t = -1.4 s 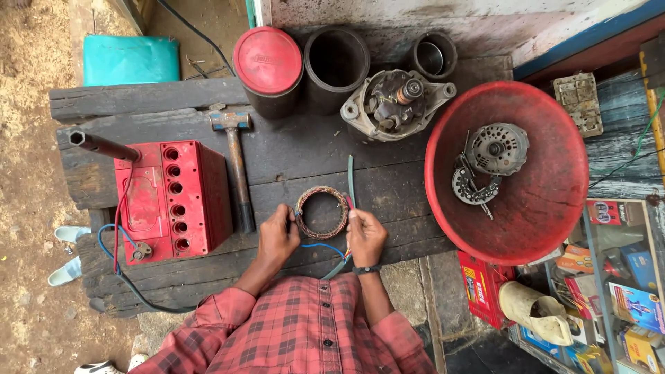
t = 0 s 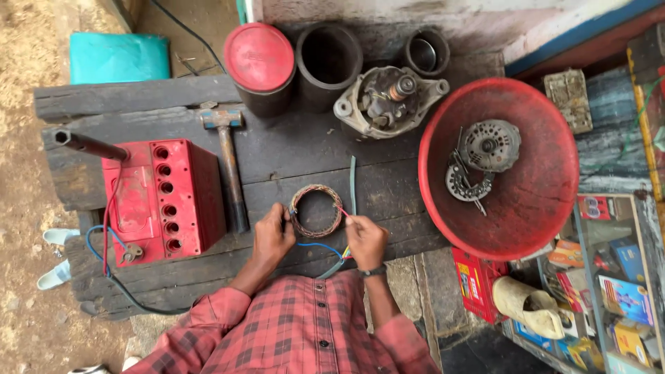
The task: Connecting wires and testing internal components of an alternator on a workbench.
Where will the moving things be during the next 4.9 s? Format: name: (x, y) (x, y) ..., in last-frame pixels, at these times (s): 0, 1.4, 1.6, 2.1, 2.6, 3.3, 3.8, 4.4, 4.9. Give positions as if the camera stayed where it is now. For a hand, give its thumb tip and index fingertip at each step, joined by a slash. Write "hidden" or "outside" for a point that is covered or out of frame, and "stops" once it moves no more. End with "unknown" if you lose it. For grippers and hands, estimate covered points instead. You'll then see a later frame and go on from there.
right hand: (347, 218)/(347, 216) (351, 223)/(352, 221) (358, 226)/(356, 225) (361, 224)/(359, 224) (363, 228)/(360, 226) (356, 219)/(354, 219) (355, 223)/(355, 222) (360, 225)/(360, 224) (351, 212)/(350, 212)

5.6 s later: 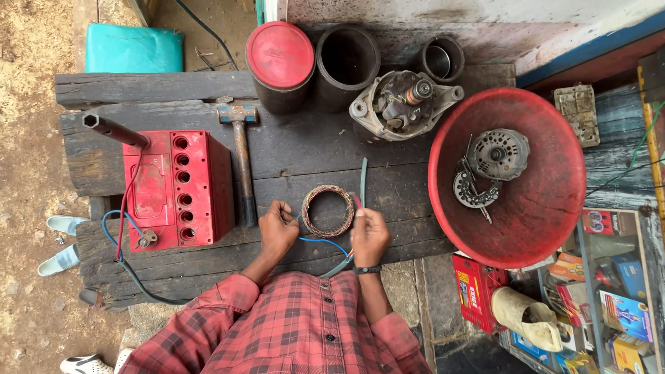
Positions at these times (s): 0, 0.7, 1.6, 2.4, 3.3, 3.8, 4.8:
right hand: (363, 212)/(361, 211) (344, 210)/(344, 208) (327, 216)/(327, 215) (373, 224)/(372, 225) (364, 222)/(363, 222) (362, 209)/(362, 209) (333, 216)/(333, 215)

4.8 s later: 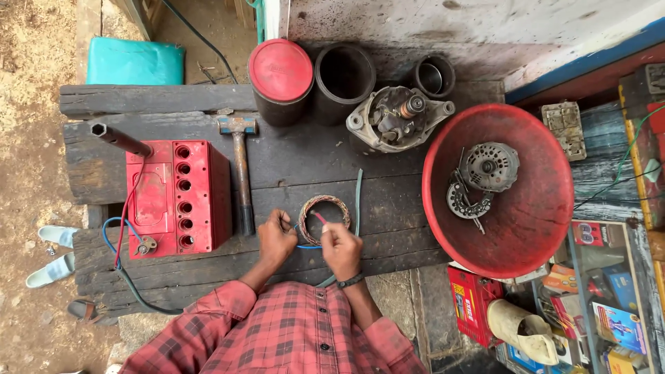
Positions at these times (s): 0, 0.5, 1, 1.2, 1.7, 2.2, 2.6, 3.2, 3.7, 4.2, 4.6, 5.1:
grey test cable with red and blue leads: (329, 279) (329, 280) (338, 272) (340, 274) (341, 274) stops
left hand: (290, 229)/(285, 222) (289, 229)/(285, 222) (321, 201)/(316, 194) (323, 203)/(320, 195) (325, 204)/(323, 194) (318, 204)/(315, 194) (326, 204)/(323, 193) unknown
right hand: (330, 225)/(331, 224) (325, 228)/(326, 228) (365, 227)/(363, 229) (359, 226)/(358, 228) (356, 222)/(355, 223) (365, 234)/(363, 235) (359, 236)/(357, 237) stops

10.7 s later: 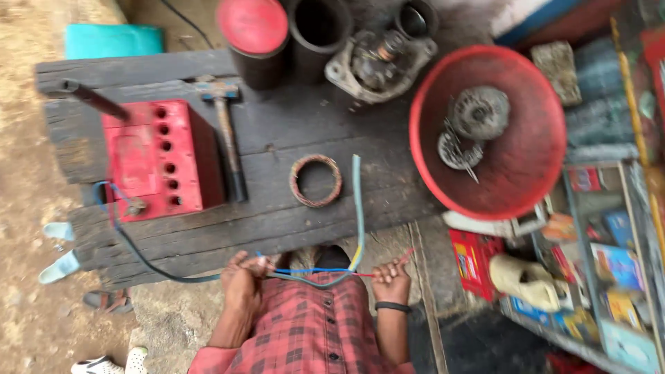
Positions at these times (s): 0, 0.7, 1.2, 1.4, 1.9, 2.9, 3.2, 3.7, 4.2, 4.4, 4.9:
grey test cable with red and blue leads: (317, 284) (362, 313) (390, 326) (405, 326) (445, 346) outside outside (411, 372) (404, 360) (401, 350) (407, 352)
left hand: (263, 260)/(251, 248) (362, 274)/(370, 268) (415, 296)/(410, 314) (423, 294)/(419, 308) (464, 311)/(453, 327) (425, 347)/(433, 351) (412, 344)/(412, 355) (432, 368)/(436, 354) (446, 363)/(451, 350) (447, 354)/(450, 340) (444, 305)/(438, 323)
right hand: (409, 256)/(400, 261) (440, 284)/(422, 294) (467, 326)/(449, 339) outside outside outside (457, 365)/(459, 359) (461, 356)/(449, 341) (444, 331)/(442, 330) (445, 314)/(444, 313) (474, 358)/(472, 361)

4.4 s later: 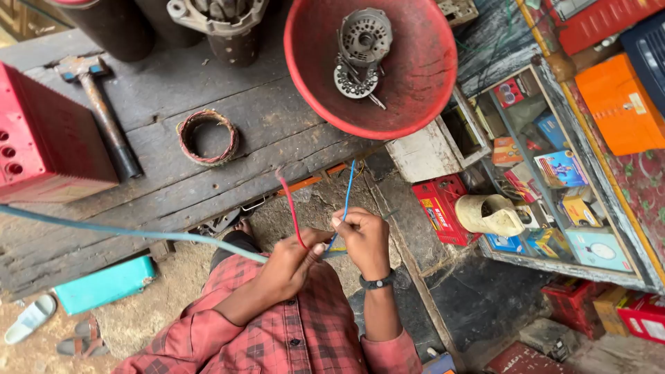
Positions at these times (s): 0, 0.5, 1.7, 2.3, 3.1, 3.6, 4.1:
grey test cable with red and blue leads: (286, 262) (288, 258) (144, 261) (99, 347) hidden hidden hidden
copper-wound stator ring: (208, 137) (208, 137) (208, 137) (208, 137) (208, 137) (176, 149) (183, 145)
curved alternator rectifier plate: (355, 80) (355, 80) (355, 80) (355, 80) (355, 80) (329, 95) (349, 112)
left hand: (323, 247)/(332, 238) (331, 212)/(330, 234) (136, 264)/(146, 239) (140, 332)/(140, 317) (167, 232)/(156, 236) (210, 145)/(132, 149) (213, 144)/(128, 130)
right hand: (335, 223)/(335, 222) (348, 243)/(344, 245) (252, 198)/(248, 196) (245, 237)/(250, 235) (367, 91)/(365, 97) (331, 97)/(342, 108) (362, 112)/(366, 120)

